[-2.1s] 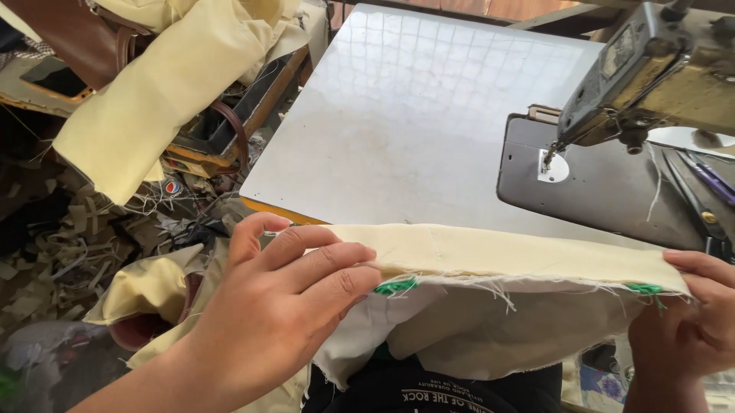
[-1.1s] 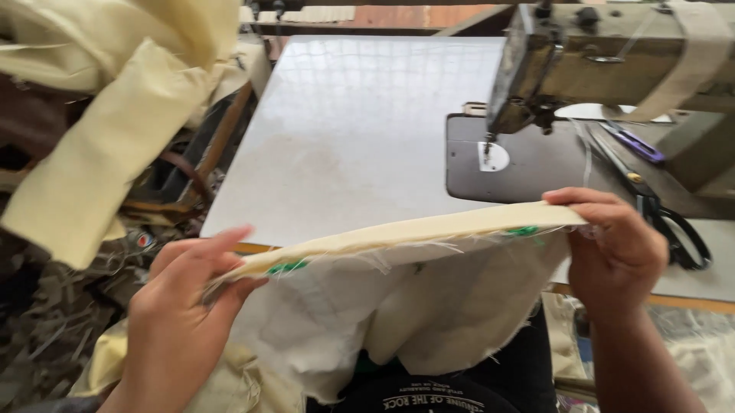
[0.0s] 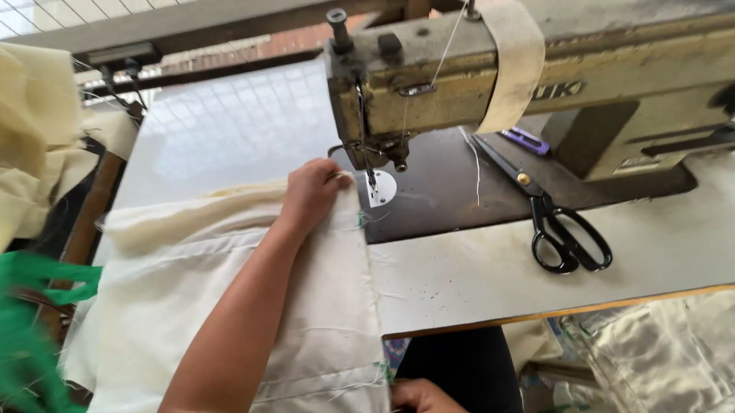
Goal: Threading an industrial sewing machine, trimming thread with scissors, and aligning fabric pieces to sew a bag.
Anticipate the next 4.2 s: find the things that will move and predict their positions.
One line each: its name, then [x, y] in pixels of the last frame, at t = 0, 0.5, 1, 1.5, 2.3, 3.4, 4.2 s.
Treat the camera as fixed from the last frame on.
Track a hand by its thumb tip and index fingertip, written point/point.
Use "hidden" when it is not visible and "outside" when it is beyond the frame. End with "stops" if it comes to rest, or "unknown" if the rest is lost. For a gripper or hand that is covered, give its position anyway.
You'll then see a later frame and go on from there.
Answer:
cream fabric bag with green handles: [230, 310] [249, 299] [249, 299] [251, 301] [252, 298] [252, 293] [254, 291]
left hand: [347, 178]/[336, 184] [367, 166]/[352, 174] [362, 169]/[368, 168] [366, 170]/[375, 162] [392, 227]/[362, 178] stops
right hand: [374, 409]/[366, 405] [402, 406]/[392, 397] [399, 406]/[389, 399] [403, 405]/[390, 393] [551, 271]/[535, 284] [704, 171]/[692, 145] [687, 172]/[698, 141]

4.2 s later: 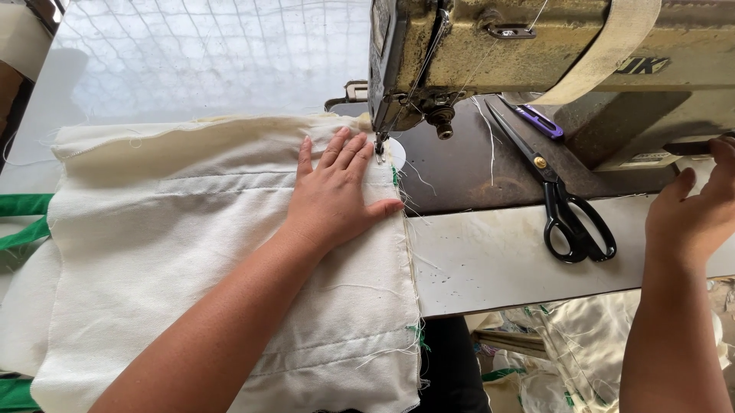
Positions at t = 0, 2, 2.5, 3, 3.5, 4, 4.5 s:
cream fabric bag with green handles: [230, 266] [230, 258] [235, 257] [236, 257] [273, 265] [300, 288] [270, 268]
left hand: [404, 202]/[370, 144] [404, 196]/[369, 138] [405, 191]/[368, 134] [392, 189]/[369, 141] [434, 395]/[440, 335] [441, 398]/[453, 359] [354, 403]/[340, 387]
right hand: [693, 173]/[714, 144] [691, 179]/[688, 160] unknown

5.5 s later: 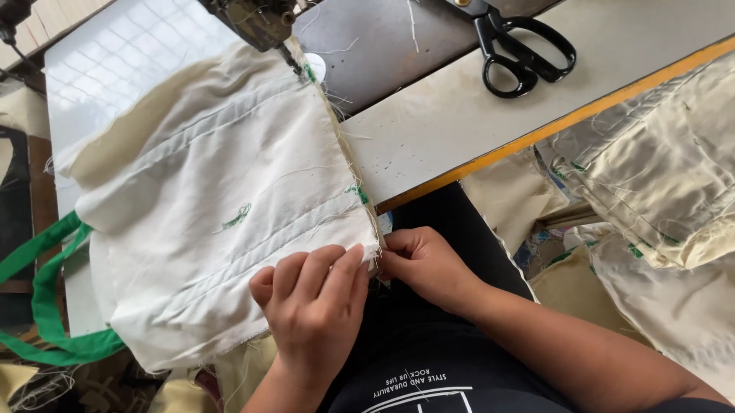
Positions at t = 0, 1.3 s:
cream fabric bag with green handles: [218, 206] [203, 211]
left hand: [359, 251]/[360, 251] [311, 256]/[326, 271]
right hand: [372, 254]/[381, 275] [395, 194]/[366, 188]

